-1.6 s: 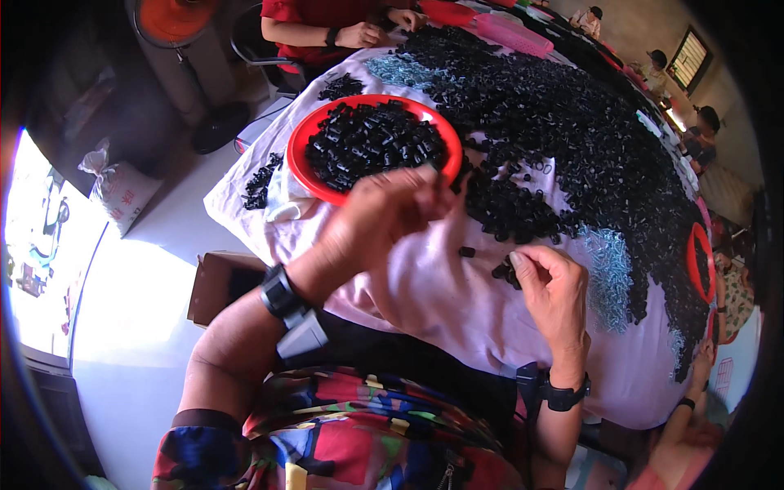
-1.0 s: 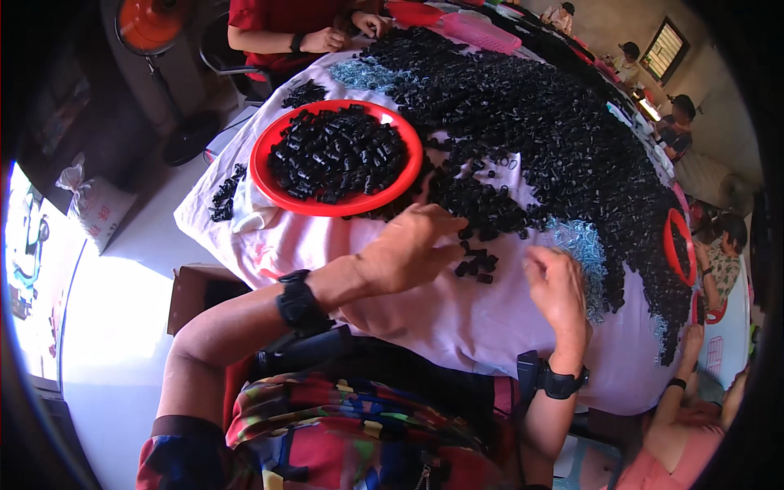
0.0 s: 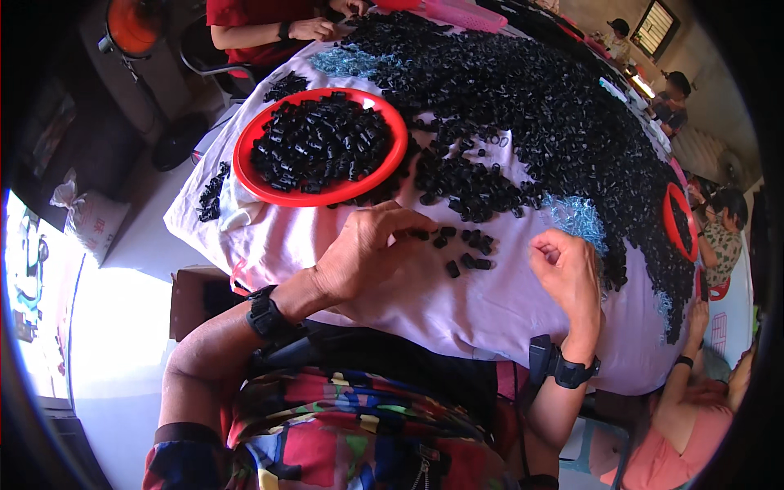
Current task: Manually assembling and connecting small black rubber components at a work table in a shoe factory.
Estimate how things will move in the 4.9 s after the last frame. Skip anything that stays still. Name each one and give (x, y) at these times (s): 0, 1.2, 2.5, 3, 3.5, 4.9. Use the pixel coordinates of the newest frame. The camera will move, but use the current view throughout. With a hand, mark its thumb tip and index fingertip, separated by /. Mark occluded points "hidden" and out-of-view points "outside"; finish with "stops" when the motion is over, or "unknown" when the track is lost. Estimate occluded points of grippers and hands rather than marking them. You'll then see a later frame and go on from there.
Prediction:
small black rubber piece: (419, 234) hidden (439, 250) (437, 253) (423, 231) (424, 238)
left hand: (416, 247)/(430, 228) outside (424, 244)/(437, 243) (425, 247)/(438, 245) (412, 232)/(423, 234) (413, 236)/(427, 235)
right hand: (533, 254)/(535, 245) (486, 261)/(484, 251) (457, 259)/(454, 248) (451, 257)/(445, 247) (474, 242)/(469, 227) (438, 233)/(439, 227)

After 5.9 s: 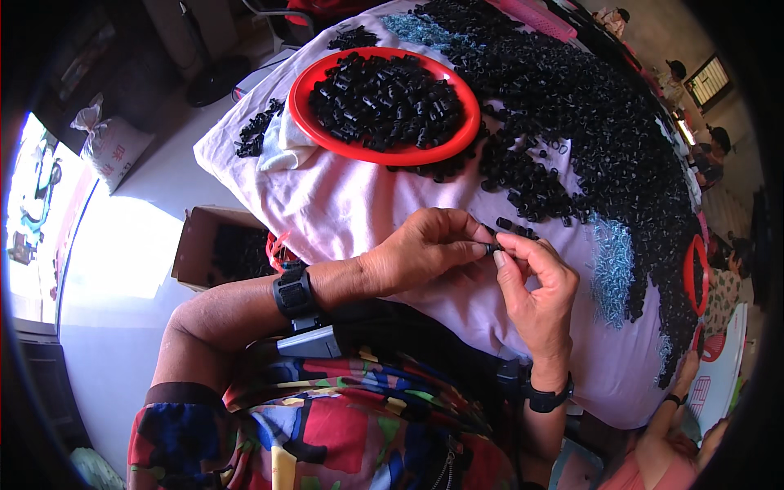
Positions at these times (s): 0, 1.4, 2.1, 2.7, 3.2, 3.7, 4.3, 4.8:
left hand: (482, 250)/(488, 247) (473, 262)/(475, 251) (488, 238)/(488, 252) (480, 242)/(486, 264) (489, 243)/(496, 266) (488, 248)/(493, 255) (492, 256)/(499, 265) (385, 88)/(406, 93)
right hand: (502, 257)/(502, 238) (494, 259)/(496, 248) (479, 263)/(493, 224) (479, 261)/(491, 226) (485, 262)/(494, 230) (483, 264)/(496, 224) (487, 263)/(495, 232) (516, 250)/(516, 237)

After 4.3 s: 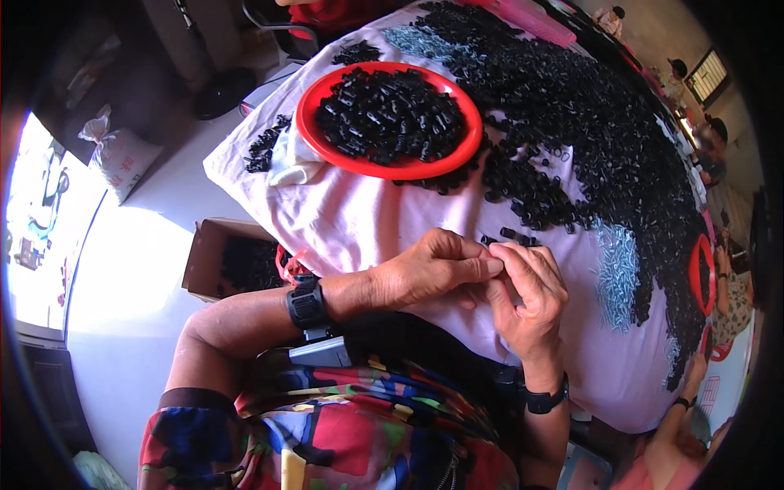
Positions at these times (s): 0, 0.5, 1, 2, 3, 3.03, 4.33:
left hand: (495, 266)/(503, 274) (388, 104)/(409, 108) (513, 235)/(533, 215) (465, 248)/(484, 235) (457, 248)/(478, 226) (457, 248)/(480, 226) (455, 256)/(487, 241)
right hand: (491, 273)/(497, 242) (520, 259)/(520, 246) (542, 247)/(539, 226) (577, 260)/(578, 250) (539, 274)/(538, 254) (538, 274)/(535, 254) (523, 266)/(528, 250)

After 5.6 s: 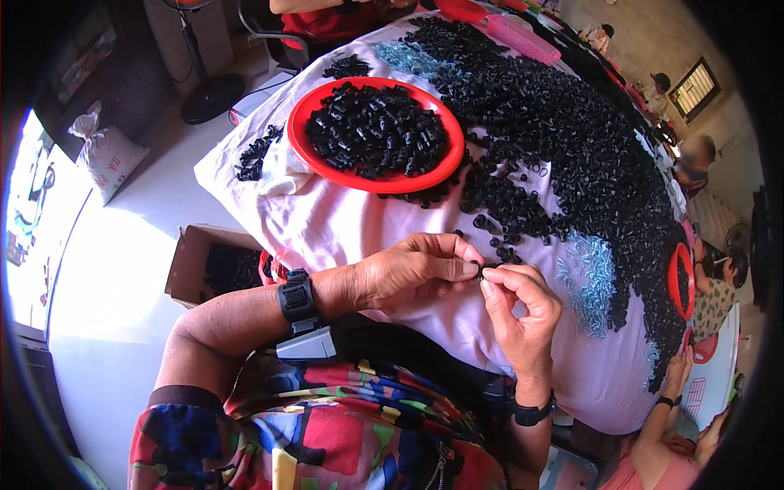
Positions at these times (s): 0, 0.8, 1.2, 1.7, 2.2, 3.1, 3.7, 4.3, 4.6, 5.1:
small black rubber piece: (480, 272) (478, 273) (476, 273) (461, 267) (459, 261) (470, 265) (469, 266) (469, 267) (469, 271) (466, 278)
left hand: (468, 269)/(479, 264) (465, 270)/(480, 271) (460, 268)/(474, 270) (453, 262)/(458, 266) (449, 255)/(461, 260) (462, 262)/(474, 267) (461, 263)/(468, 271) (460, 269)/(471, 264) (463, 274)/(473, 269) (460, 281)/(467, 282)
right hand: (485, 282)/(487, 273) (490, 284)/(487, 270) (490, 283)/(490, 261) (505, 281)/(505, 265) (495, 259)/(496, 244) (493, 262)/(490, 254) (483, 272)/(482, 259) (481, 273)/(482, 260) (481, 276)/(484, 265) (475, 285)/(481, 275)

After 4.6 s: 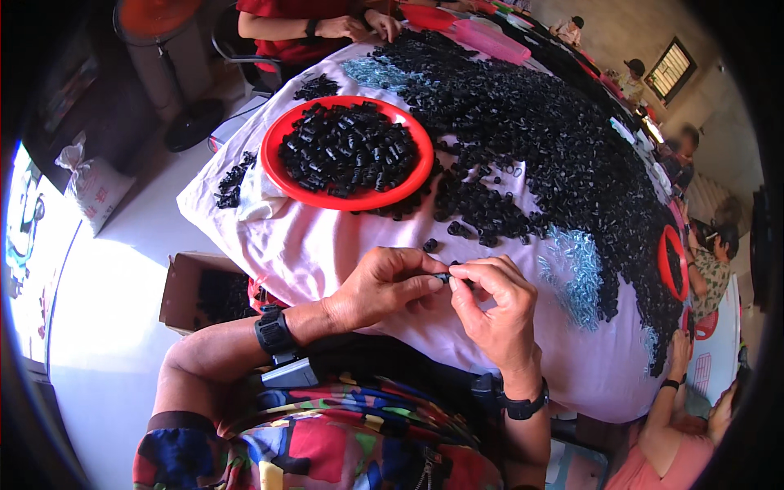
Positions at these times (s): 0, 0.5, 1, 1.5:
left hand: (438, 282)/(448, 275) (435, 289)/(443, 289) (423, 288)/(425, 280) (442, 280)/(452, 276)
right hand: (456, 282)/(457, 271) (451, 291)/(455, 281) (439, 284)/(443, 276) (459, 280)/(461, 270)

